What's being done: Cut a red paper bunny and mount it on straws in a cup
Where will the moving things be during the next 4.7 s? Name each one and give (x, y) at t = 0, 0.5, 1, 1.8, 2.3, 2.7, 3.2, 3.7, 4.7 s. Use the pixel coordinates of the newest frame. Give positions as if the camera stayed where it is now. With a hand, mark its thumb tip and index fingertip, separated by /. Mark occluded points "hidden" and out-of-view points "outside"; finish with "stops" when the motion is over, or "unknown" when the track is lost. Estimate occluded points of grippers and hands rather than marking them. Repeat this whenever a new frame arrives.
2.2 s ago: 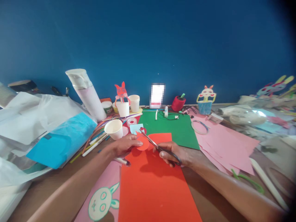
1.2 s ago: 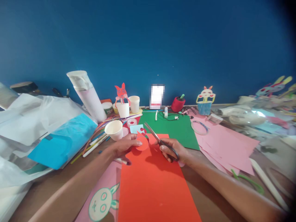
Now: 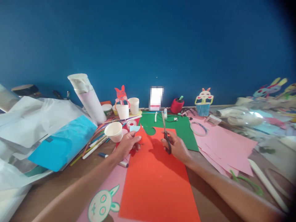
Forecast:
black-handled scissors: (166, 134) (156, 146) (155, 146) stops
small red paper circle: (141, 136) (144, 139) (145, 141) (145, 140) (145, 141) (145, 141) (145, 141) stops
left hand: (142, 137)/(140, 138) (143, 139)/(142, 140) (144, 138)/(142, 140) (144, 138)/(145, 141) (145, 139)/(146, 141) (145, 139)/(146, 141) (145, 140)/(146, 141) (145, 139)/(146, 142) (146, 141)/(143, 143)
right hand: (162, 140)/(161, 134) (158, 146)/(155, 152) (157, 148)/(154, 154) (156, 150)/(154, 154) stops

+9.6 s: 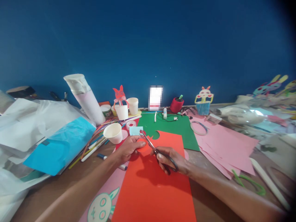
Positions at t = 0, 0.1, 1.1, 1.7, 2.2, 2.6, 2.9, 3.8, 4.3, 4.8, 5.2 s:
left hand: (147, 143)/(147, 144) (147, 143)/(147, 144) (147, 142)/(144, 144) (148, 143)/(146, 147) (148, 144)/(146, 146) (147, 144)/(147, 147) (148, 145)/(148, 148) (146, 143)/(145, 148) (147, 144)/(145, 148) (147, 144)/(144, 149) (147, 145)/(145, 152)

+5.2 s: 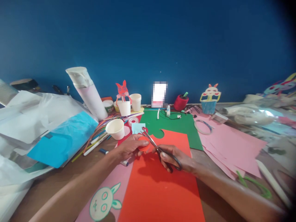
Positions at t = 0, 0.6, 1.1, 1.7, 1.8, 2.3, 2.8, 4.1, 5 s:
black-handled scissors: (159, 149) (159, 150) (159, 150) (162, 147) (163, 144) (167, 130) (167, 130) (156, 141) (156, 142)
small red paper circle: (145, 144) (145, 145) (145, 145) (145, 145) (145, 145) (145, 135) (141, 133) (142, 134) (145, 139)
left hand: (149, 142)/(147, 149) (150, 144)/(148, 151) (149, 145)/(148, 151) (151, 146)/(146, 150) (151, 145)/(147, 148) (142, 132)/(149, 135) (139, 131)/(148, 131) (144, 134)/(142, 133) (146, 138)/(145, 138)
right hand: (159, 153)/(155, 156) (159, 154)/(156, 157) (160, 154)/(156, 158) (163, 152)/(158, 152) (165, 149)/(158, 149) (166, 139)/(167, 129) (171, 136)/(173, 125) (162, 145)/(155, 146) (163, 150)/(154, 149)

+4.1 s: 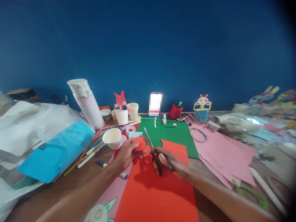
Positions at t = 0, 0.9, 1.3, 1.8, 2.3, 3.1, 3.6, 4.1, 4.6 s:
small red paper circle: (139, 144) (142, 149) stops
left hand: (141, 143)/(139, 143) (144, 148)/(142, 147) (144, 147)/(142, 147) (144, 149)/(141, 149) stops
right hand: (159, 155)/(153, 156) (160, 159)/(151, 159) (161, 160)/(150, 157) (161, 161)/(151, 159) (161, 162)/(152, 161) (161, 162)/(151, 159) (161, 161)/(149, 157) (162, 161)/(150, 158) (159, 157)/(151, 154)

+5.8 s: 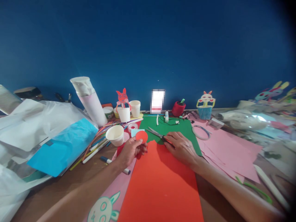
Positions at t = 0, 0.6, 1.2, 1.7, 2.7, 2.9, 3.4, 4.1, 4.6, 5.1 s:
small red paper circle: (142, 137) (153, 150) (154, 150) hidden hidden hidden hidden hidden hidden hidden
pale pink bottle with white lid: (90, 102) (90, 102) (90, 102) (90, 102) (90, 102) (90, 102) (90, 102) (90, 102) (92, 99) (106, 76)
left hand: (143, 140)/(144, 142) (152, 148)/(156, 156) (145, 144)/(148, 146) (147, 150)/(151, 152) (152, 158)/(152, 159) (144, 149)/(148, 148) (98, 118)/(95, 113) (104, 114)/(89, 110) (106, 111)/(91, 105) (120, 112)/(110, 98)
right hand: (166, 143)/(163, 139) (160, 148)/(161, 152) (162, 152)/(161, 153) (164, 161)/(160, 162) (158, 162)/(158, 158) (159, 159)/(158, 157) (159, 159)/(158, 158) (158, 158)/(158, 157) (158, 158)/(157, 156) (159, 155)/(157, 153)

